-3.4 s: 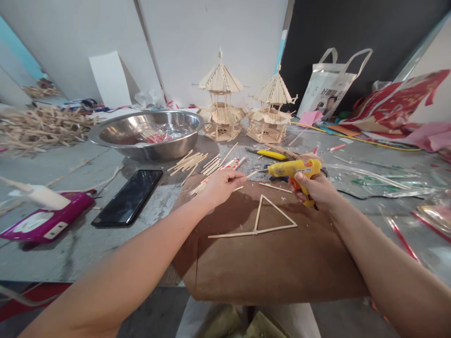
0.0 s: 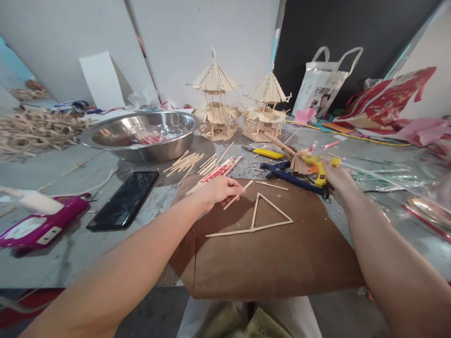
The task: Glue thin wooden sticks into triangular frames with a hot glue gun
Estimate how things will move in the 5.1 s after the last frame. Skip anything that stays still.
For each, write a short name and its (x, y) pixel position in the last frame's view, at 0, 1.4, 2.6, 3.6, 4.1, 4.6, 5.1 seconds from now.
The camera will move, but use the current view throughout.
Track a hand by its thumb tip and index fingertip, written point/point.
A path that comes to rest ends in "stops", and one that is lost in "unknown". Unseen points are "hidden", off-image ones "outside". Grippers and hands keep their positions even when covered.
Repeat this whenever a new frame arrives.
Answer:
triangular wooden stick frame: (261, 218) (268, 219) (272, 221) stops
thin wooden stick: (238, 194) (236, 203) stops
left hand: (248, 191)/(244, 196) (246, 199)/(239, 205) (244, 203)/(237, 206) stops
right hand: (321, 159)/(323, 170) (263, 208)/(267, 213) (261, 205)/(265, 212) stops

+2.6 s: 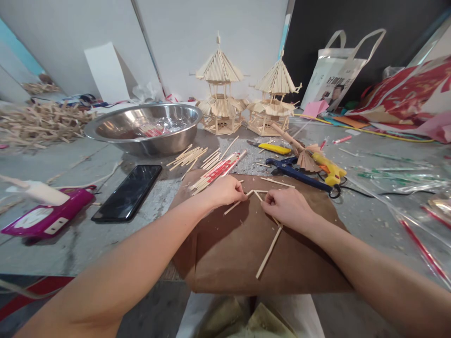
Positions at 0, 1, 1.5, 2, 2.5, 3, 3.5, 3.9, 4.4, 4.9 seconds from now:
triangular wooden stick frame: (276, 219) (277, 219) (277, 219) (277, 219) (277, 219) (277, 219) (277, 219) (274, 218) (273, 206) (273, 206)
right hand: (265, 202)/(269, 208) (265, 202)/(269, 209) (265, 202)/(269, 209) (264, 202)/(269, 209) (264, 202)/(269, 209) (264, 202)/(269, 209) (264, 202)/(269, 209) (263, 194)/(268, 198) (241, 188)/(238, 185) (265, 173)/(265, 175)

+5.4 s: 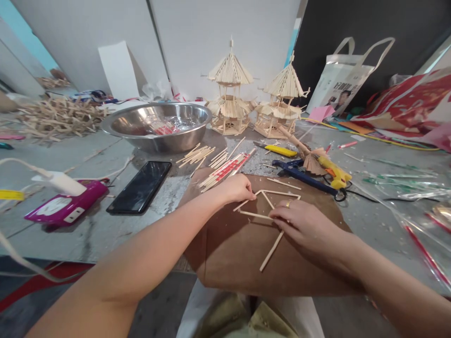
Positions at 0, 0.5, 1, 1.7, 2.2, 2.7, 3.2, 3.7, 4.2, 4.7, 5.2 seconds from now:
thin wooden stick: (256, 215) (252, 218) (250, 222) (249, 214) stops
right hand: (278, 219)/(271, 221) (271, 221)/(266, 223) (272, 216)/(264, 217) (268, 218)/(266, 221) (263, 222)/(263, 225) (265, 224)/(267, 228) (265, 224)/(264, 227) (266, 223)/(262, 225) stops

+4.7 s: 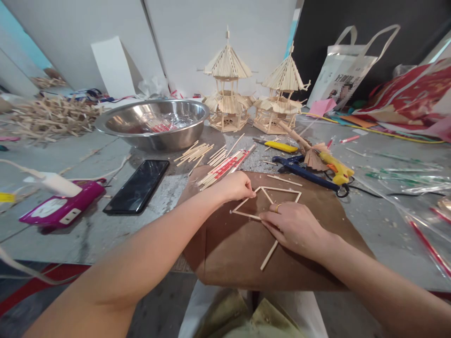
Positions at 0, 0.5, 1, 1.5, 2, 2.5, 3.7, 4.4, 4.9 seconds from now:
thin wooden stick: (248, 215) (249, 215) (249, 215) (249, 215) (250, 216) (251, 215) (252, 215) (253, 215) (286, 186)
right hand: (267, 221)/(263, 222) (268, 220)/(262, 220) (269, 220)/(264, 221) (269, 220)/(264, 221) (270, 221)/(265, 222) (271, 220)/(265, 221) (269, 220)/(265, 222) (275, 215)/(267, 217) (301, 197)/(296, 197)

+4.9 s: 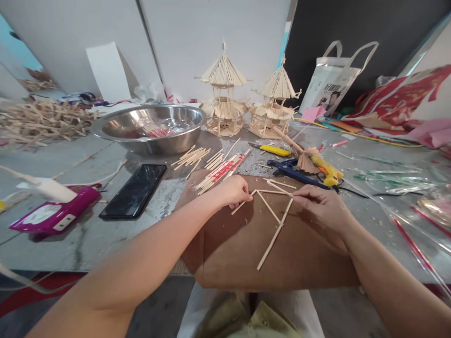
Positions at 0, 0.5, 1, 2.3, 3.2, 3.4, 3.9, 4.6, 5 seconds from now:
thin wooden stick: (281, 189) (261, 181) (262, 180) (261, 181) (265, 177) (265, 180) stops
left hand: (252, 200)/(247, 203) (251, 200)/(247, 198) (252, 198)/(253, 195) (254, 197)/(252, 198) (245, 178)/(249, 176) (256, 178)/(252, 176) (253, 176)/(253, 184) (256, 180)/(254, 179) (257, 178)/(255, 181)
right hand: (295, 199)/(291, 199) (274, 187)/(271, 189) (273, 187)/(271, 190) (272, 188)/(271, 191) (278, 185)/(275, 186) (277, 187)/(274, 189) (276, 187)/(273, 193) (275, 191)/(272, 193) (275, 191)/(272, 195)

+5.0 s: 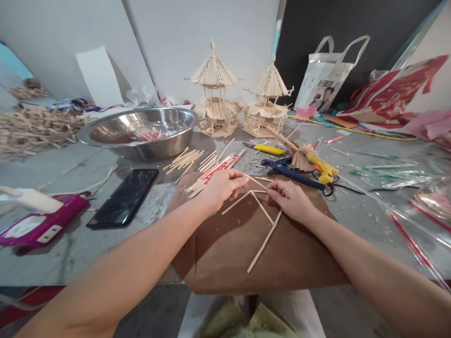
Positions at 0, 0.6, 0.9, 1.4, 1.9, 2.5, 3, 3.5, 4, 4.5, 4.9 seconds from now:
yellow hot glue gun: (322, 167) (322, 167) (322, 167) (322, 167) (322, 167) (322, 167) (322, 167) (322, 167) (319, 166) (326, 157) (332, 148)
thin wooden stick: (257, 182) (257, 184) (262, 178) (258, 184) (280, 165) (264, 181) (269, 174) (250, 180) (234, 184) (236, 191) (236, 188)
left hand: (249, 180)/(247, 183) (249, 183)/(247, 186) (249, 189)/(249, 192) (248, 178)/(245, 187) (254, 194)/(251, 197) (233, 194)/(229, 199) (235, 187)/(228, 193) (245, 169)/(244, 177) (239, 163)/(236, 174) (245, 173)/(248, 176) (245, 173)/(246, 175)
right hand: (269, 192)/(266, 196) (269, 193)/(266, 199) (272, 188)/(267, 194) (271, 189)/(268, 195) (279, 180)/(277, 184) (266, 191)/(269, 196) (274, 186)/(272, 187) (279, 181)/(275, 181) (325, 163)/(331, 165) unknown

